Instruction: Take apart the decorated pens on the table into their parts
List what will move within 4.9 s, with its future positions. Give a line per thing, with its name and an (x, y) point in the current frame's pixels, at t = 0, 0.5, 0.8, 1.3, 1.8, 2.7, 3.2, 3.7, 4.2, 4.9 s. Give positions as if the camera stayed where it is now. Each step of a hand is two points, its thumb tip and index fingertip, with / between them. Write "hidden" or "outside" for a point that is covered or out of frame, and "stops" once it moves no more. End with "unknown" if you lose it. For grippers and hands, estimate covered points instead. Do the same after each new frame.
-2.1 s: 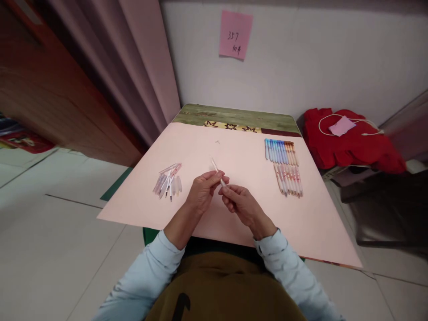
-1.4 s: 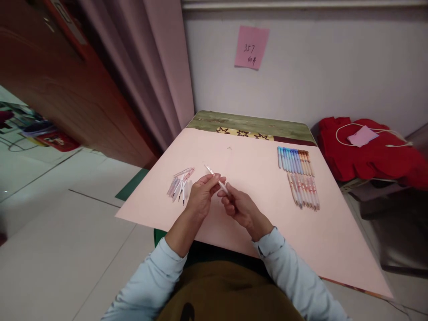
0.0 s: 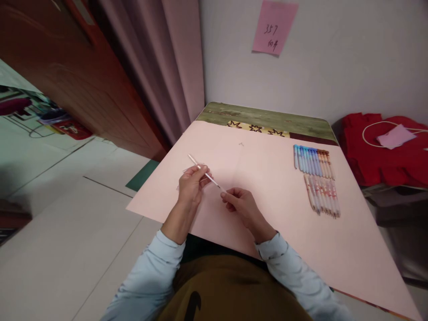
decorated pale pink pen: (201, 169) (183, 165) (195, 168) (189, 179) (198, 168) hidden hidden hidden hidden hidden
decorated pale pink pen: (310, 193) (310, 193) (310, 193) (310, 193) (309, 189) (248, 183) (227, 178) (212, 176) (210, 175) (182, 166)
thin white ink refill: (212, 180) (195, 179) (203, 183) stops
left hand: (209, 168)/(204, 168) (193, 165)/(186, 167) (202, 168)/(197, 169) (193, 181)/(187, 183) (201, 172)/(195, 176) (248, 182)/(251, 181) (230, 178)/(233, 180) (214, 172)/(213, 172) (212, 171)/(213, 172) (188, 163)/(186, 166)
right hand: (221, 195)/(224, 199) (211, 180)/(212, 193) (207, 192)/(208, 197) (222, 182)/(222, 188) (306, 193)/(311, 196) (253, 193)/(245, 199) (232, 191)/(227, 200) (215, 187)/(219, 187) (219, 177)/(212, 190) (215, 192)/(220, 197)

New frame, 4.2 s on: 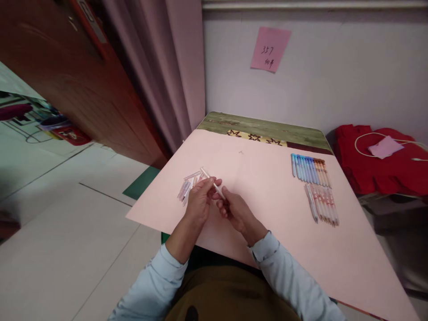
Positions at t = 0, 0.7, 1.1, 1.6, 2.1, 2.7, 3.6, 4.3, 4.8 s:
decorated pale pink pen: (213, 183) (186, 174) (193, 183) (186, 180) (189, 180) hidden hidden hidden hidden
decorated pale lilac pen: (312, 203) (312, 203) (312, 203) (312, 203) (312, 203) (315, 198) (236, 190) (226, 188) (221, 184)
thin white ink refill: hidden (210, 190) (210, 192) (200, 181) (208, 178) (208, 178) (208, 178) (208, 178) hidden
left hand: (216, 179)/(216, 180) (191, 171)/(189, 173) (212, 180)/(209, 185) (198, 179)/(191, 183) (190, 184)/(189, 186) (192, 181)/(186, 182) (244, 195)/(243, 197) (231, 188)/(229, 191) (228, 184)/(224, 188)
right hand: (221, 185)/(215, 197) (218, 199)/(223, 205) (215, 196)/(214, 204) (222, 189)/(220, 195) (249, 195)/(246, 197) (317, 207)/(321, 211) (241, 208)/(236, 212) (234, 194)/(231, 205) (227, 200)/(231, 199)

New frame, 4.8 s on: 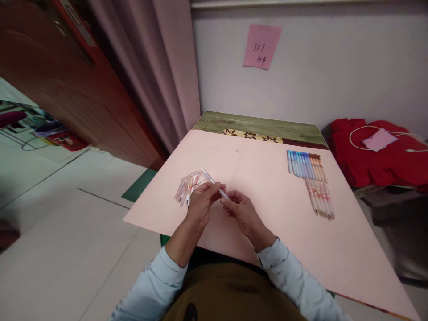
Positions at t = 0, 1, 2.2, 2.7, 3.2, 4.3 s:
decorated pale lilac pen: (215, 184) (188, 175) (192, 185) hidden hidden hidden
decorated pale pink pen: (312, 198) (312, 198) (312, 198) (312, 198) (312, 198) (254, 179)
left hand: (222, 183)/(219, 188) (198, 172)/(196, 176) (206, 192)/(197, 197) (226, 191)/(219, 195) (265, 206)/(256, 208) (260, 171)/(260, 174)

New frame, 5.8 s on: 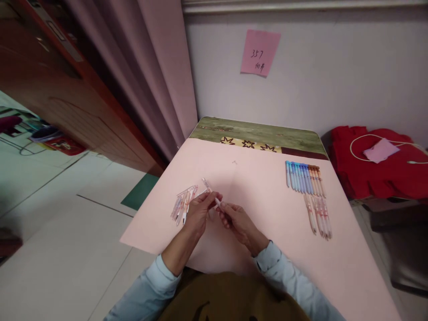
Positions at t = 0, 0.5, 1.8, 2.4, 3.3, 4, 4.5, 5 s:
decorated pale pink pen: (214, 196) (191, 184) (191, 198) (187, 200) hidden hidden hidden hidden
decorated pale pink pen: (310, 215) (310, 215) (310, 215) (310, 215) (252, 198) (217, 204) (213, 200) (210, 198)
thin white ink refill: hidden (211, 207) (205, 197) stops
left hand: (216, 193)/(218, 195) (202, 186)/(199, 192) (197, 204)/(198, 202) (190, 201)/(191, 203) (216, 201)/(218, 199) (217, 198)/(224, 203) (215, 197)/(217, 200) (214, 195)/(215, 197)
right hand: (222, 202)/(219, 211) (218, 213)/(224, 213) (216, 224)/(218, 231) (281, 207)/(283, 211) (262, 206)/(260, 211) (221, 208)/(217, 220) (216, 211)/(218, 214) (221, 202)/(214, 214)

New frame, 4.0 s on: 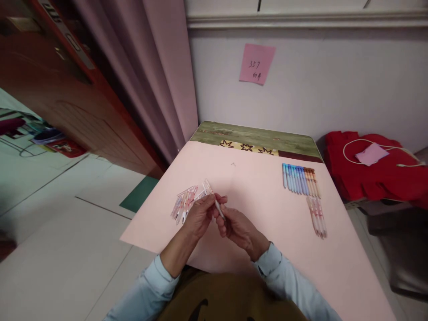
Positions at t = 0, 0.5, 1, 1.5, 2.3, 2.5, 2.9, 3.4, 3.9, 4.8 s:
decorated pale pink pen: (216, 202) (212, 198) (208, 195) (206, 192) (196, 186) (188, 186) (185, 189) (188, 191) (190, 197) hidden
decorated pale pink pen: (314, 217) (314, 217) (314, 217) (314, 217) (314, 217) (314, 217) (314, 217) (314, 217) (314, 217) (309, 209)
thin white ink refill: hidden hidden hidden hidden (212, 202) (220, 204) (203, 203) (197, 208) stops
left hand: (216, 195)/(223, 200) (214, 195)/(216, 197) (213, 192)/(214, 195) (211, 192)/(212, 195) (202, 187)/(201, 190) (196, 189)/(195, 191) (198, 193)/(195, 198) (194, 193)/(191, 199) (195, 201)/(191, 206) (193, 196)/(192, 202)
right hand: (220, 204)/(215, 216) (215, 208)/(216, 212) (219, 199)/(213, 212) (214, 206)/(215, 212) (217, 204)/(214, 213) (219, 204)/(220, 210) (211, 208)/(209, 213) (222, 204)/(220, 199) (294, 212)/(296, 214) (309, 217)/(317, 220)

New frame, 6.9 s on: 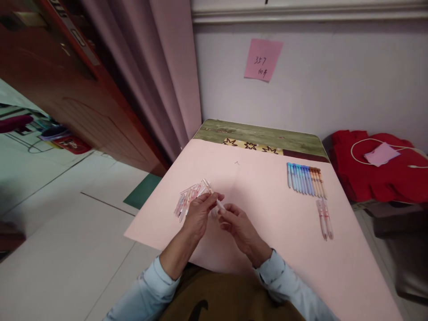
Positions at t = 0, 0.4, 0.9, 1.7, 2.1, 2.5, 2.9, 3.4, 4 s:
decorated pale pink pen: (215, 197) (212, 197) (209, 196) (200, 196) (196, 188) (192, 191) (192, 197) (185, 199) hidden
decorated pale pink pen: (322, 219) (322, 219) (322, 219) (322, 219) (322, 219) (322, 219) (322, 219) (323, 214) (312, 205)
thin white ink refill: hidden hidden hidden (213, 202) (212, 194) stops
left hand: (218, 194)/(219, 196) (217, 194)/(216, 196) (214, 193)/(211, 198) (212, 195)/(212, 196) (205, 193)/(202, 195) (198, 194)/(195, 196) (202, 205)/(197, 209) (188, 195)/(184, 202) (218, 202)/(216, 205)
right hand: (224, 206)/(221, 211) (219, 212)/(220, 213) (220, 205)/(212, 219) (216, 205)/(213, 215) (227, 208)/(227, 215) (226, 207)/(224, 203) (274, 208)/(271, 208) (317, 219)/(326, 224) (306, 215)/(307, 218)

